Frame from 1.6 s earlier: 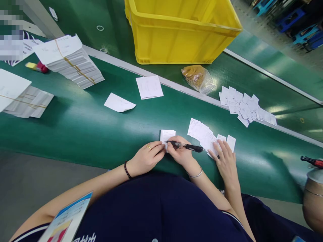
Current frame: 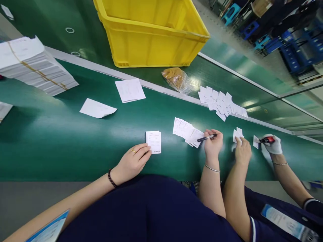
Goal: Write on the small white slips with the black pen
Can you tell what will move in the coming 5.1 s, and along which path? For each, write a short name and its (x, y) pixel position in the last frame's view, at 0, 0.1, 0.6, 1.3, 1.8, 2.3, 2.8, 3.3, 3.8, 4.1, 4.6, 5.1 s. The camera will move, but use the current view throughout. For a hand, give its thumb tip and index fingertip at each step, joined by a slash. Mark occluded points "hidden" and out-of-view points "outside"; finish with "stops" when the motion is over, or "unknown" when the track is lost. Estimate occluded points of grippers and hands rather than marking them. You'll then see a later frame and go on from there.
black pen: (207, 138) (210, 139) (173, 144) (170, 147) (170, 147) (169, 144) (166, 147) (218, 142) (190, 138) (174, 142) (170, 146) (170, 146)
small white paper slip: (153, 142) (153, 142) (153, 142) (153, 142) (153, 142) (153, 142) (153, 143) (202, 139) (196, 141) stops
right hand: (208, 131)/(213, 130) (209, 131)/(212, 128) (156, 142)/(155, 140) (155, 144)/(152, 145) (155, 144)/(152, 145) (165, 134)/(161, 130) (161, 139)/(161, 137) (210, 131)/(219, 133) (184, 133)/(177, 134) (157, 142)/(157, 141) (154, 144)/(153, 146) (154, 144)/(153, 146)

